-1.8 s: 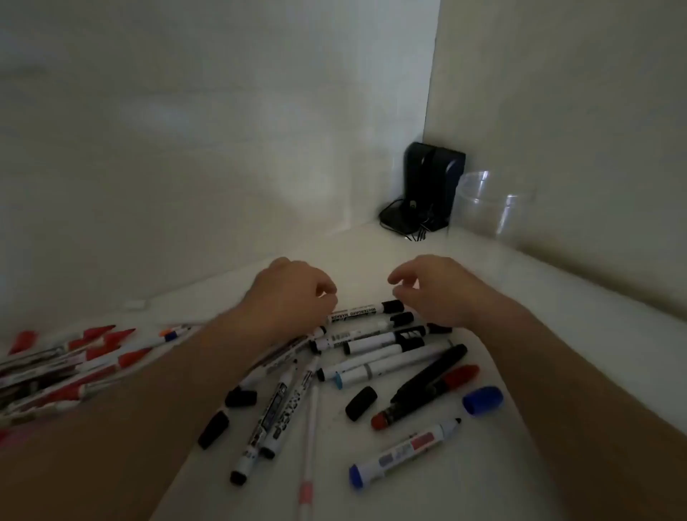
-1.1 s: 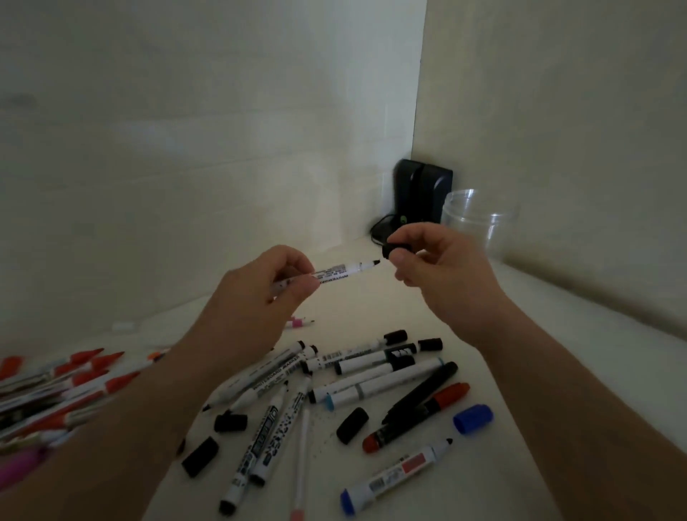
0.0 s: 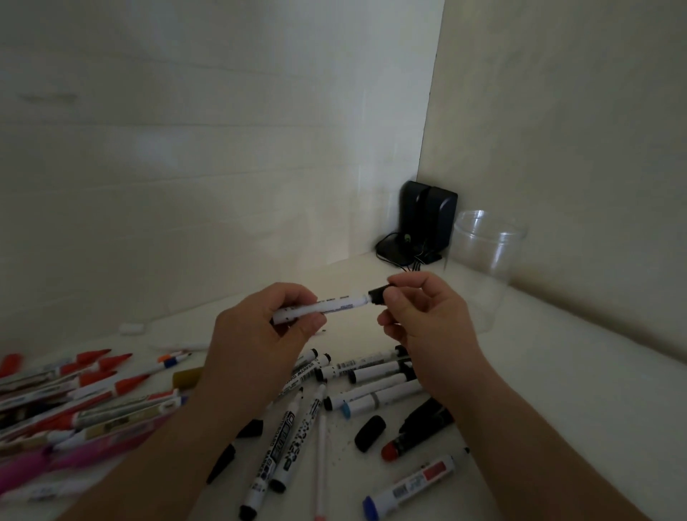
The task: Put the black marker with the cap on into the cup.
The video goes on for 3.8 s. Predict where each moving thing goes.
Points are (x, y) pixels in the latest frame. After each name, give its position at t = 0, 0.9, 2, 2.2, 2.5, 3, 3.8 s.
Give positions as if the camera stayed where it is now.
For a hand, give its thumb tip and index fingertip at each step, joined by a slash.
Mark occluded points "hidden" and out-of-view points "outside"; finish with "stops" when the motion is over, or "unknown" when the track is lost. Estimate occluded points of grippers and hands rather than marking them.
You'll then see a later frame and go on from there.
white marker with black print: (324, 307) (354, 307) (478, 301) (476, 290) stops
black marker cap: (380, 294) (398, 270) (475, 257) (489, 255) stops
white marker with black print: (356, 364) (356, 364) (356, 364) (356, 364) (356, 364) (372, 349) (403, 290)
black marker cap: (401, 350) (401, 350) (401, 350) (401, 350) (401, 350) (400, 349) (433, 261)
left hand: (319, 314)/(316, 305) (351, 315)/(350, 317) (352, 355)/(358, 350) (351, 354)/(355, 354) (348, 353)/(351, 352) (348, 340)/(349, 344) (363, 314)/(365, 309)
right hand: (390, 295)/(388, 286) (383, 283)/(399, 254) (485, 215)/(492, 243) (505, 194)/(498, 204) (404, 328)/(395, 330) (399, 343)/(396, 341) (448, 257)/(431, 253)

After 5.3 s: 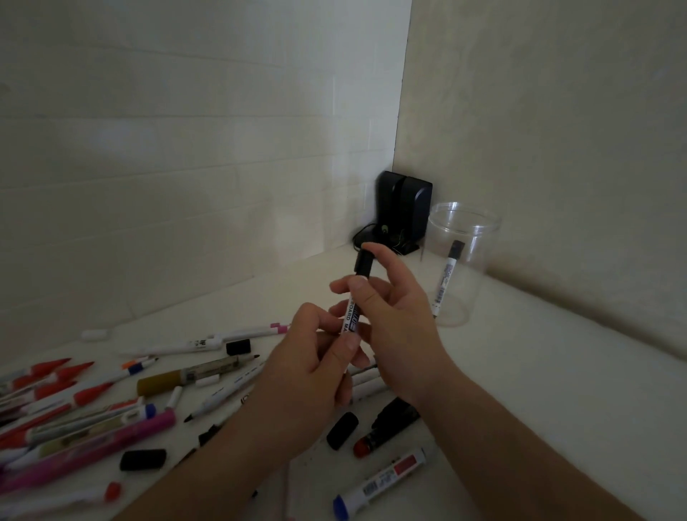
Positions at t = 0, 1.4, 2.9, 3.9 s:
white marker with black print: (351, 318) (457, 272) hidden (451, 277)
black marker cap: (364, 262) (471, 239) (463, 250) (463, 250)
white marker with black label: (364, 364) (364, 364) (339, 293) (347, 287)
black marker cap: (415, 348) (415, 348) (396, 249) (385, 254)
left hand: (347, 331)/(345, 334) (345, 367)/(349, 366) (314, 308)/(323, 307) (317, 313)/(329, 329)
right hand: (357, 278)/(362, 243) (477, 220)/(470, 228) (389, 261)/(397, 234) (388, 255)/(388, 246)

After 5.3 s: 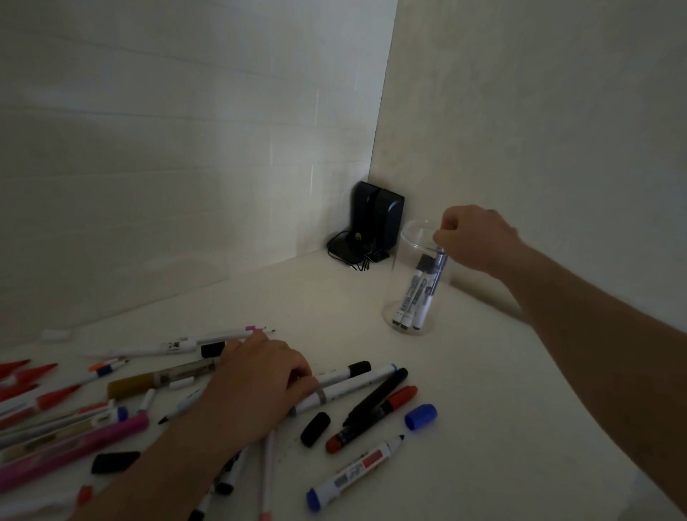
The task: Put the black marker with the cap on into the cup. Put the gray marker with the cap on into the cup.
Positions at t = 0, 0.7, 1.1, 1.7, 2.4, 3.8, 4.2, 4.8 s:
plain white marker with black tip: (331, 377) (323, 368) (318, 344) (329, 325) (318, 319) (424, 298) stops
black marker cap: (360, 368) (356, 364) (357, 325) (371, 276) (343, 279) (444, 267) stops
white marker with gray tip: (357, 382) (357, 382) (357, 382) (357, 382) (357, 382) (357, 382) (357, 382) (330, 339)
left hand: (322, 374)/(310, 378) (315, 366)/(306, 366) (304, 341)/(298, 346) (312, 330)/(312, 326) (303, 326)/(309, 326) (335, 383)/(323, 380) (294, 338)/(300, 351) (283, 335)/(289, 307)
right hand: (444, 236)/(447, 242) (352, 349)/(344, 350) (352, 334)/(349, 324) (378, 275)/(377, 267) (324, 291)/(344, 275) (440, 222)/(446, 228) (335, 385)/(327, 368) (331, 337)/(330, 334)

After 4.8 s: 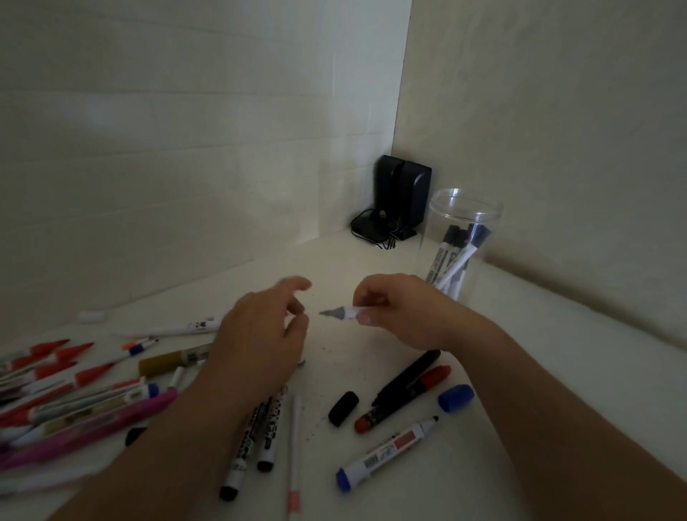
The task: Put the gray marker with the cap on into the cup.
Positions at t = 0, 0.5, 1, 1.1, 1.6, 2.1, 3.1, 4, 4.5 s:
white marker with gray tip: (354, 313) (363, 304) (364, 298) (365, 301) (356, 295) (355, 298) (370, 276) (531, 144) (461, 261)
white cap with blue-gray end: hidden hidden (311, 357) (321, 355) (297, 285) (301, 292) (335, 320) (480, 181) (449, 295)
left hand: (306, 312)/(311, 284) (321, 351)/(313, 341) (296, 347)/(326, 336) (321, 346)/(339, 339) (300, 282)/(303, 278) (303, 290)/(309, 279) (356, 316)/(356, 333) (366, 366)/(348, 363) (361, 409)/(336, 390)
right hand: (357, 315)/(355, 312) (359, 302)/(361, 305) (361, 296)/(363, 301) (361, 298)/(363, 302) (360, 296)/(353, 289) (360, 299)/(355, 290) (371, 255)/(396, 211) (544, 130)/(596, 90) (478, 190)/(466, 190)

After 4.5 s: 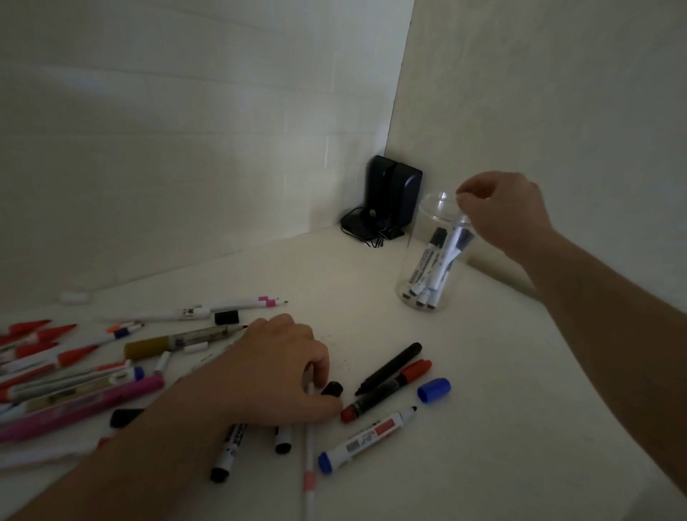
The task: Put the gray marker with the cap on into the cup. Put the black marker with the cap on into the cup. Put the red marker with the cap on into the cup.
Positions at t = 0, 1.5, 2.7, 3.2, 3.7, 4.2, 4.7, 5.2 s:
all-black marker: (389, 368) (360, 298) (338, 307) (335, 313) (438, 240) (476, 203) (456, 256) (456, 256)
black marker cap: (332, 390) (306, 289) (312, 297) (313, 301) (433, 194) (482, 185) hidden hidden
black marker with red cap: (386, 390) (386, 390) (386, 390) (386, 390) (386, 390) (386, 390) (386, 390) (369, 375)
left hand: (345, 397)/(322, 379) (297, 288)/(304, 278) (301, 289)/(312, 295) (303, 294)/(320, 293) (345, 336)/(336, 332) (380, 440)/(363, 422) (365, 446)/(350, 410) (360, 368)/(339, 363)
right hand: (466, 195)/(455, 194) (356, 297)/(351, 287) (342, 302)/(327, 253) (341, 306)/(325, 259) (433, 229)/(409, 224) (473, 184)/(464, 180) (459, 204)/(458, 198) (379, 374)/(374, 371)

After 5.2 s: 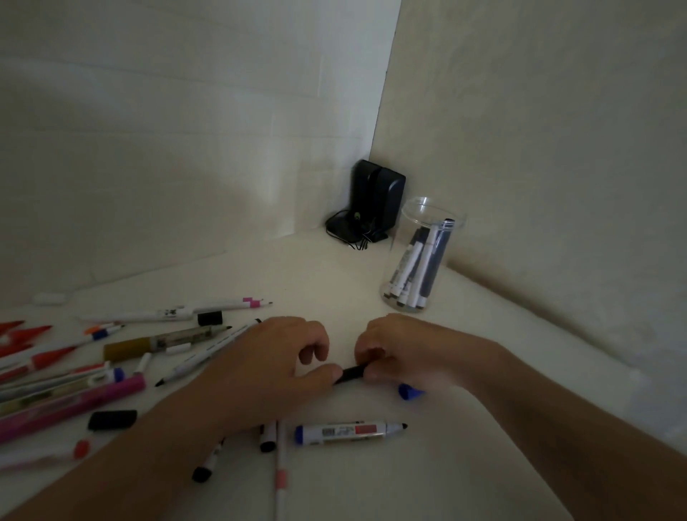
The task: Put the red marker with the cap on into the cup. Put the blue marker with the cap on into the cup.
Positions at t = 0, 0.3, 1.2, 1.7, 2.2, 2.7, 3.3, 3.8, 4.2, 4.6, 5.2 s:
black marker with red cap: (352, 373) (325, 308) (330, 273) (380, 237) (432, 253) (434, 259) stops
white marker with blue end: (350, 432) (350, 432) (350, 432) (350, 432) (350, 432) (352, 430) (316, 276) (318, 280) (326, 284) (321, 294) (475, 159)
blue marker cap: (410, 391) (410, 391) (410, 391) (410, 391) (410, 391) (410, 391) (411, 230) (367, 265) (356, 256) (345, 252) (532, 124)
left hand: (343, 366)/(323, 362) (309, 314)/(321, 310) (312, 307)/(324, 299) (327, 318)/(343, 306) (358, 427)/(343, 391) (342, 436)/(333, 398) (295, 292)/(295, 306) (291, 288)/(290, 306) (309, 303)/(307, 315) (320, 315)/(308, 327) (316, 319)/(318, 320)
right hand: (362, 373)/(357, 370) (339, 296)/(339, 281) (333, 266)/(342, 232) (398, 219)/(410, 190) (447, 203)/(446, 200) (429, 341)/(417, 335) (412, 244)/(406, 238) (381, 265)/(372, 256) (354, 266)/(354, 243) (313, 280)/(344, 225) (488, 134)/(541, 105)

